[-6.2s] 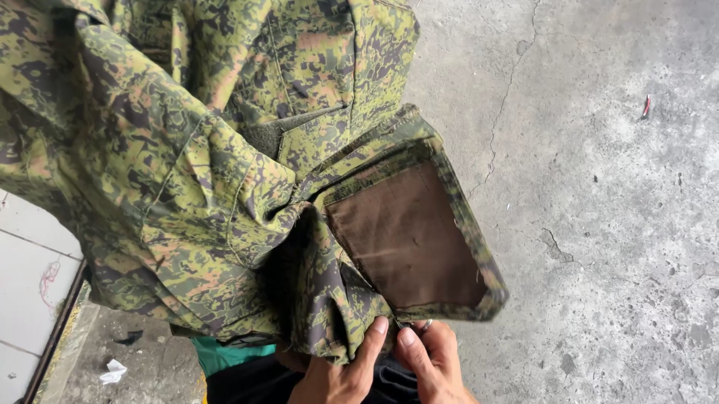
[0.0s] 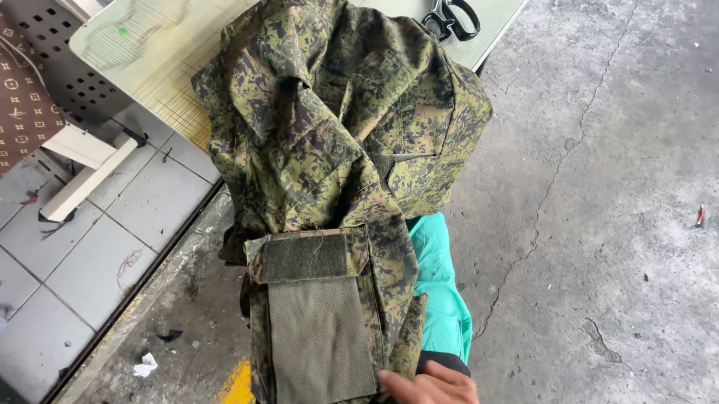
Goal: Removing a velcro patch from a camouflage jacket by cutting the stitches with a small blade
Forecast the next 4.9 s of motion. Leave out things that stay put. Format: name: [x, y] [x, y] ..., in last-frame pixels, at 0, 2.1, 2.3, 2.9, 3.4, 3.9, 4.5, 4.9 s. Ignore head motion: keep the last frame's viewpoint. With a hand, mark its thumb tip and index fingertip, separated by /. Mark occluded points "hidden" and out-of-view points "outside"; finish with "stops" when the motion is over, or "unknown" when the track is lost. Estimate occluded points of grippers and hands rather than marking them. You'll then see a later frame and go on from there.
camouflage jacket: [331, 180] [328, 175] [335, 176] [323, 182] [289, 190] [309, 181] [324, 172] [312, 176]
velcro patch with brown backing: [317, 320] [409, 337] [399, 336] [364, 318] [358, 312] [413, 319] [388, 318] [363, 322]
small black thread snips: hidden [552, 377] [494, 367] [378, 348] hidden hidden [451, 303] [394, 294]
right hand: [377, 387]/[385, 363] [514, 331]/[506, 344] [549, 364]/[535, 341] [331, 367]/[370, 296] [340, 353]/[345, 313] [438, 289]/[447, 276] [432, 292]/[447, 267] [366, 282]/[368, 288]

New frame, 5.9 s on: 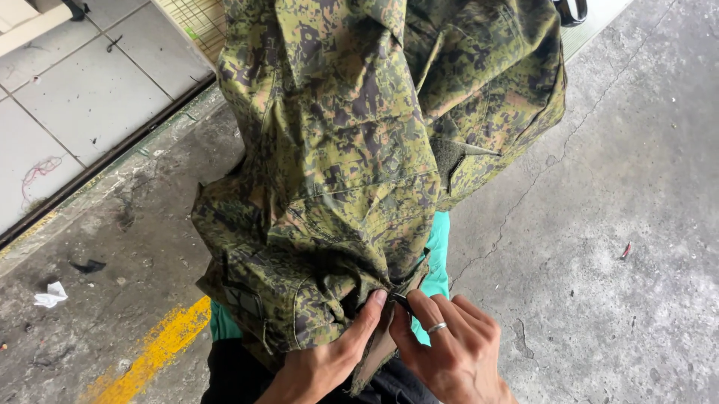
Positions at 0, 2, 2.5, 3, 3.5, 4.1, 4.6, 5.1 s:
camouflage jacket: [354, 151] [354, 146] [352, 154] [353, 158] [353, 161] [333, 137] [349, 133] [371, 127]
velcro patch with brown backing: [382, 337] [383, 342] [382, 329] [380, 331] [382, 336] [384, 319] [397, 318] [414, 318]
small black thread snips: [404, 304] [430, 298] [433, 304] [402, 302] [404, 297] [436, 343] stops
left hand: [363, 324]/[380, 291] [338, 313]/[371, 287] [340, 320]/[375, 290] [355, 320]/[376, 287] [364, 323]/[380, 290] [349, 326]/[363, 299] unknown
right hand: [397, 301]/[406, 309] [403, 282]/[399, 288] [403, 300]/[414, 276] [393, 296]/[403, 301] [392, 295]/[406, 299] [399, 335]/[438, 334] unknown

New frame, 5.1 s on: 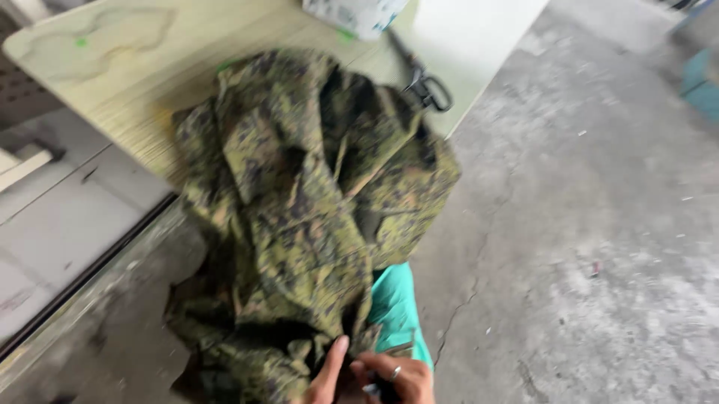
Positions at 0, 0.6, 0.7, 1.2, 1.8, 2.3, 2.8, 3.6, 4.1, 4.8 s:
camouflage jacket: [298, 213] [302, 223] [301, 222] [304, 231] [301, 233] [314, 228] [305, 230] [321, 235] [298, 233] [309, 227]
velcro patch with brown backing: [359, 365] [359, 378] [354, 387] [348, 398] [353, 395] [365, 381] [371, 346] [428, 309] [410, 308] [408, 333]
small black thread snips: [382, 388] [394, 362] [376, 359] [360, 343] [388, 361] [395, 355] [368, 391] [422, 357] [448, 332] hidden
left hand: [347, 351]/[343, 345] [344, 349]/[319, 329] [340, 356]/[329, 338] [332, 369]/[340, 343] [320, 394]/[348, 363] [346, 346]/[321, 333] [326, 369]/[328, 339] [366, 383]/[372, 374] [336, 386]/[359, 355] [367, 371]/[370, 347]
right hand: [362, 392]/[354, 367] [374, 356]/[375, 336] [363, 356]/[372, 350] [356, 344]/[363, 347] [361, 359]/[366, 327] [376, 361]/[370, 337] [349, 392]/[372, 357] [434, 345]/[423, 328] [423, 348]/[439, 311] [385, 362]/[383, 382]

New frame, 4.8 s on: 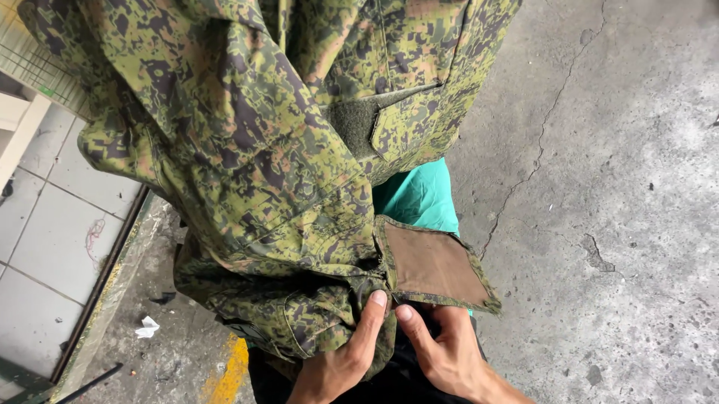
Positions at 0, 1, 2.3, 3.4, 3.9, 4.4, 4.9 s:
camouflage jacket: [281, 146] [281, 155] [277, 163] [264, 166] [277, 156] [288, 148] [282, 153]
velcro patch with brown backing: [433, 266] [427, 283] [424, 268] [395, 265] [419, 263] [407, 248] [415, 255]
small black thread snips: hidden [429, 379] [388, 297] [429, 299] [397, 333] [445, 288] [404, 306]
left hand: [382, 314]/[382, 291] [383, 311]/[383, 285] [369, 322]/[380, 297] [367, 319]/[356, 277] [369, 298]/[342, 281] [363, 309]/[375, 283] [367, 310]/[378, 280]
right hand: [402, 307]/[404, 321] [392, 349]/[412, 346] [384, 304]/[399, 302] [422, 297]/[428, 296] [402, 331]/[403, 295] [424, 269]/[420, 271] [395, 305]/[402, 296]

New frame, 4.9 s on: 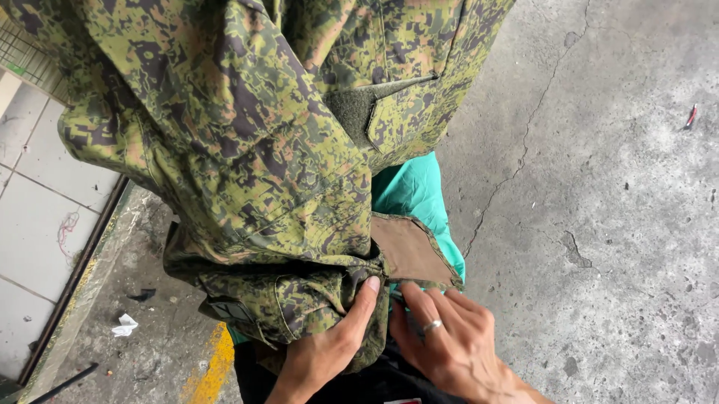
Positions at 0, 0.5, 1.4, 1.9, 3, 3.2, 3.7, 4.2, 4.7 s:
velcro patch with brown backing: [410, 252] [407, 249] [399, 246] [408, 251] [389, 247] [408, 258] [409, 250] [408, 250] [394, 254]
small black thread snips: [402, 303] [390, 286] [403, 303] [422, 322] [400, 302] [414, 314] [394, 307] [386, 286] [420, 304]
left hand: [361, 307]/[372, 277] [364, 305]/[374, 279] [361, 284]/[355, 269] [356, 305]/[370, 282] [356, 283]/[349, 264] [363, 302]/[334, 273] [345, 312]/[366, 283] [353, 316]/[372, 285] [365, 288]/[336, 251]
right hand: [393, 303]/[400, 293] [390, 290]/[397, 286] [403, 292]/[395, 274] [402, 308]/[412, 297] [380, 300]/[400, 267] [421, 300]/[408, 284] [382, 305]/[390, 299] [379, 288]/[390, 291] [407, 300]/[415, 293]

